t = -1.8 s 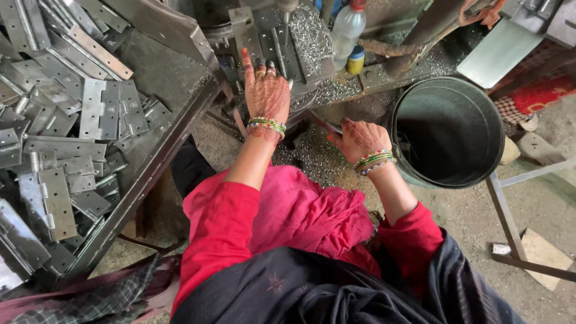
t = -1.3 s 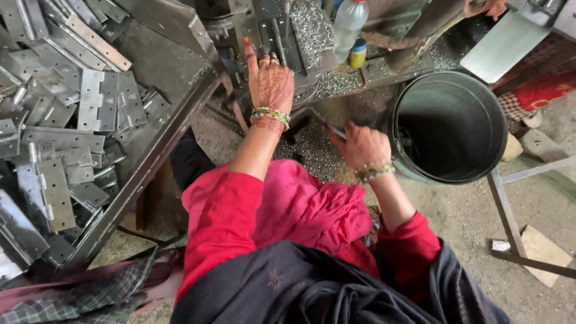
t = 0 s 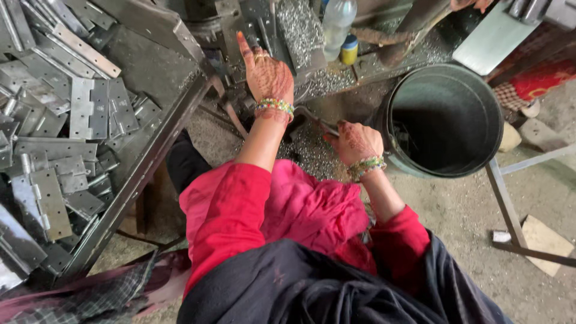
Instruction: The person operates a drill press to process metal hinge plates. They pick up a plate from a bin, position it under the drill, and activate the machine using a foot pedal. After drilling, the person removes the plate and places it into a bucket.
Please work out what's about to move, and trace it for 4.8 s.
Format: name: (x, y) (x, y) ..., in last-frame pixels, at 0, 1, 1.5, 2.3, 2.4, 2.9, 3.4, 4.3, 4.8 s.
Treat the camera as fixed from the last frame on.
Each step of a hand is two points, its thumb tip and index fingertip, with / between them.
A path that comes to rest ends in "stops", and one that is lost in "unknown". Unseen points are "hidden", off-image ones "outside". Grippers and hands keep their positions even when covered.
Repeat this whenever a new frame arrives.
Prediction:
steel hinge: (263, 40) (267, 38) (264, 24) (257, 13) (257, 6) (258, 11) (265, 14) (272, 40) (271, 38)
left hand: (278, 68)/(269, 73) (278, 71)/(267, 76) (274, 55)/(268, 51) (263, 31)/(257, 36) (261, 37)/(256, 36) (262, 38)/(257, 36) (268, 45)/(262, 43) (279, 68)/(268, 59) (280, 68)/(270, 67)
right hand: (326, 139)/(343, 138) (328, 135)/(347, 134) (327, 129)/(348, 128) (324, 145)/(341, 143) (326, 137)/(345, 137) (327, 137)/(345, 137) (337, 127)/(348, 133) (331, 129)/(349, 126) (330, 138)/(347, 135)

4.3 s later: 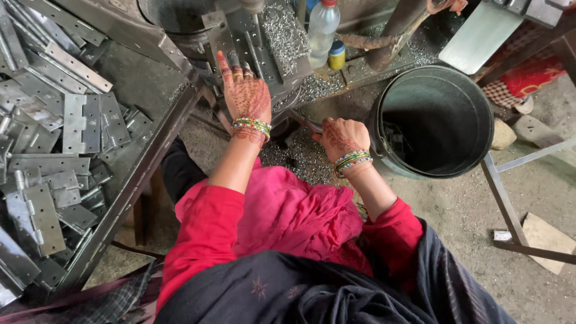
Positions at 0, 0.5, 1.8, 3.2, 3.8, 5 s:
bent metal lever handle: (301, 121) (302, 128) (288, 118) (295, 117) (306, 138) (300, 131)
steel hinge: (82, 123) (82, 123) (69, 125) (239, 83) (246, 72) (232, 41)
left hand: (259, 82)/(249, 74) (261, 83)/(251, 81) (112, 124)/(73, 131) (270, 107)/(252, 89) (267, 100)/(259, 97) (249, 62)/(243, 59)
right hand: (315, 138)/(332, 135) (315, 148)/(332, 143) (305, 135)/(324, 125) (314, 132)/(325, 122) (317, 165)/(329, 160) (317, 155)/(335, 148)

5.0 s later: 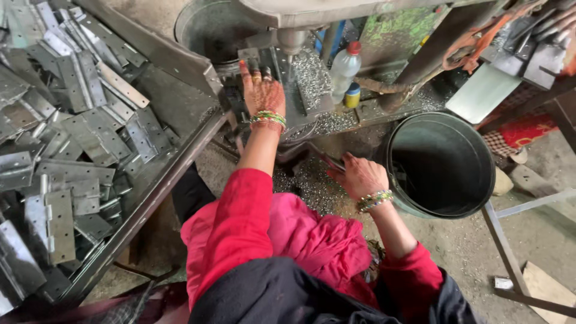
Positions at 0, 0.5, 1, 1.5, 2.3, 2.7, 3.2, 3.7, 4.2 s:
bent metal lever handle: (318, 152) (317, 152) (319, 153) (318, 152) (321, 159) (330, 139) (331, 141) (315, 140) (320, 154)
steel hinge: (268, 67) (270, 64) (271, 68) (271, 69) (273, 54) (289, 103) (290, 81) (283, 96) (278, 91)
left hand: (277, 86)/(270, 83) (274, 86)/(269, 84) (274, 89)/(269, 85) (274, 92)/(271, 86) (276, 80)/(271, 79) (294, 138)/(286, 121) (303, 85)/(299, 79) (300, 123)/(283, 110) (287, 114)/(278, 108)
right hand: (333, 176)/(350, 170) (328, 173)/(344, 172) (329, 174)/(345, 173) (329, 171)/(345, 168) (331, 184)/(345, 184) (335, 120)/(349, 120) (342, 115)/(352, 121) (331, 138)/(346, 141) (332, 173)/(352, 167)

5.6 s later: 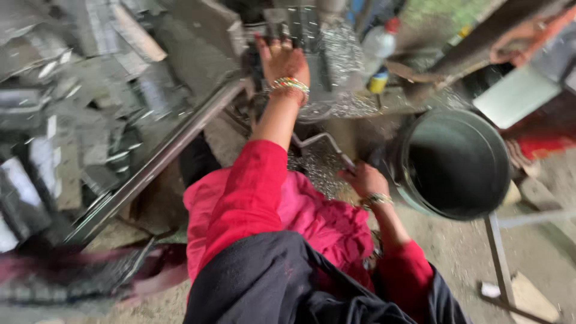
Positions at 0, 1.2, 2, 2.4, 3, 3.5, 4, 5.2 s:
bent metal lever handle: (333, 144) (332, 116) (338, 125) (334, 144) (338, 134) (337, 131) (336, 133) (334, 141)
steel hinge: (158, 92) (188, 75) (306, 69) (306, 67) (306, 51) (304, 40) (305, 39) (300, 31)
left hand: (302, 49)/(297, 46) (177, 80)/(171, 70) (323, 105)/(308, 91) (314, 102)/(302, 95) (306, 77)/(301, 76) (308, 71)/(303, 69) (309, 71)/(304, 66) (300, 56)/(296, 51)
right hand: (338, 172)/(354, 172) (366, 98)/(371, 107) (354, 139)/(374, 139) (346, 174)/(362, 172) (351, 154)/(368, 155) (348, 155)/(365, 153) (346, 157)/(364, 157) (342, 169)/(357, 167)

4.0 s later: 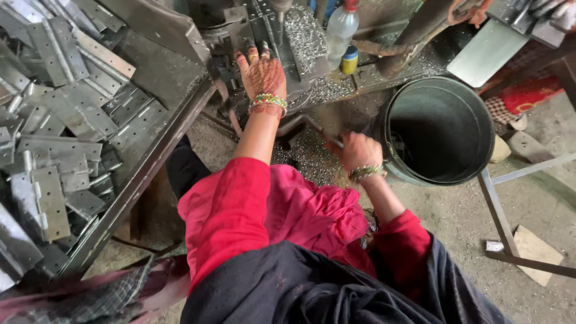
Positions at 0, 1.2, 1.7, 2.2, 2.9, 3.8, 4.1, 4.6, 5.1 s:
steel hinge: (265, 38) (260, 31) (262, 27) (260, 30) (258, 28) (280, 83) (281, 47) (280, 78) (269, 58)
left hand: (275, 68)/(271, 64) (265, 56)/(260, 51) (265, 55)/(266, 49) (266, 59)/(266, 60) (262, 53)/(258, 55) (278, 99)/(277, 87) (301, 60)/(294, 62) (290, 103)/(272, 98) (281, 74)/(269, 65)
right hand: (327, 147)/(345, 145) (326, 160)/(341, 156) (328, 142)/(342, 150) (330, 142)/(344, 162) (331, 142)/(342, 155) (335, 106)/(348, 117) (334, 106)/(346, 116) (327, 121)/(342, 127) (329, 147)/(342, 156)

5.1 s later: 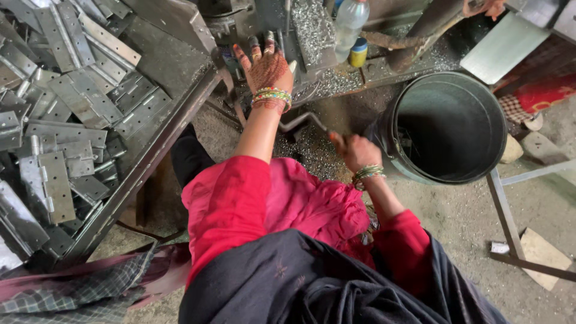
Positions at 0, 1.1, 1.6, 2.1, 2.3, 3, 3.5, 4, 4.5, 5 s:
bent metal lever handle: (319, 123) (316, 126) (319, 124) (320, 128) (308, 121) (298, 94) (299, 97) (306, 100) (314, 102) (316, 126)
steel hinge: (276, 43) (269, 24) (273, 17) (267, 12) hidden hidden hidden hidden hidden hidden
steel hinge: (86, 100) (86, 100) (86, 100) (86, 100) (86, 100) (86, 100) (104, 86) (144, 83) (273, 55) (275, 49)
left hand: (288, 60)/(276, 51) (276, 57)/(275, 55) (272, 29)/(264, 24) (273, 43)/(267, 37) (244, 55)/(239, 40) (131, 86)/(107, 86) (131, 94)/(123, 96) (145, 98)/(143, 97) (286, 75)/(275, 63) (291, 76)/(279, 74)
right hand: (332, 136)/(345, 146) (325, 145)/(338, 147) (325, 149)/(342, 153) (328, 154)/(341, 155) (325, 141)/(341, 137) (338, 79)/(344, 85) (337, 79)/(342, 86) (333, 83)/(345, 92) (333, 97)/(343, 101) (331, 147)/(347, 146)

